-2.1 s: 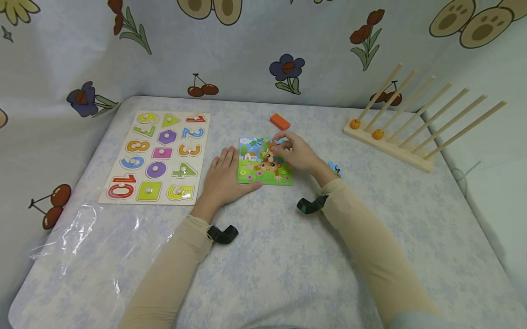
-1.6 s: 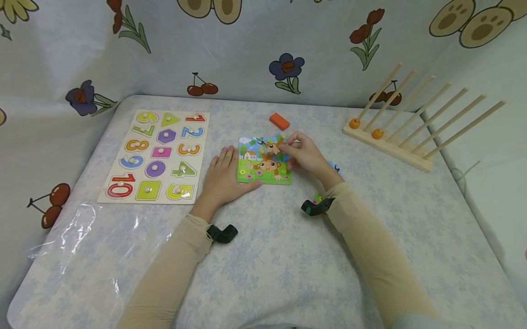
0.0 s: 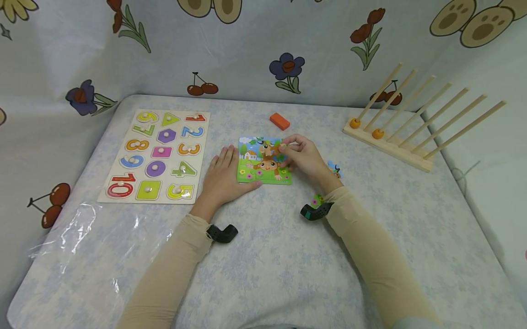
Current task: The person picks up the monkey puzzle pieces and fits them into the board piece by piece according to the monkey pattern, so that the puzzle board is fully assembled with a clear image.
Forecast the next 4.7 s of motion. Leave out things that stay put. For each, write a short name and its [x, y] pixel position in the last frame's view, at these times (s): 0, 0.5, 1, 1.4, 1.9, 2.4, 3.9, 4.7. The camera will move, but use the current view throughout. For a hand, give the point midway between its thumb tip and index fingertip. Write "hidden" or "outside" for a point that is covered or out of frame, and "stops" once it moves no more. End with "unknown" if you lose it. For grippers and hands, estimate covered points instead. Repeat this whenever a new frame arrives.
right hand: [284, 146] [284, 147] [284, 151] [281, 154] [281, 154] [282, 146] [266, 148] [268, 147]

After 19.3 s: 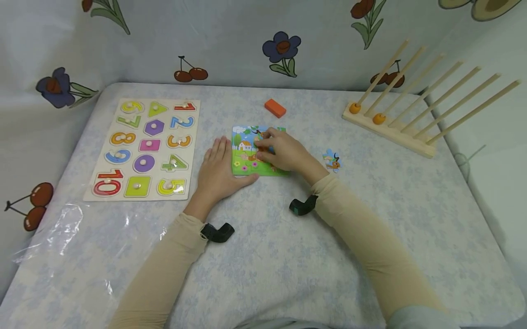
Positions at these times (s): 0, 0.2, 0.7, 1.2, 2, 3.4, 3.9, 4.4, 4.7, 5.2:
left hand: [245, 156] [247, 155] [257, 145] [261, 147] [249, 151] unknown
right hand: [259, 149] [265, 146] [268, 150] [267, 151] [311, 138] [338, 158] [340, 161] [340, 159] [337, 166] [329, 168]

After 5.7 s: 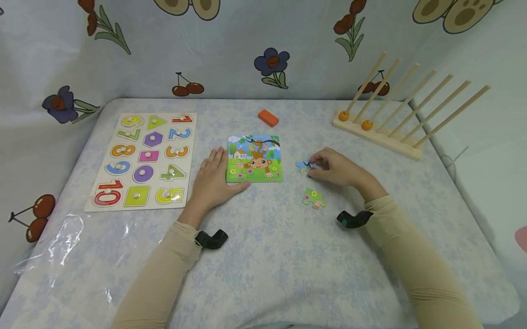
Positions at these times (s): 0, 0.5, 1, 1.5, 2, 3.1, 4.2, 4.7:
blue sky and branch puzzle piece: [305, 166] [301, 164] [271, 142] [255, 142] stops
right hand: [314, 169] [309, 163] [275, 140] [258, 140] [256, 141] [251, 143] [262, 147] [280, 141]

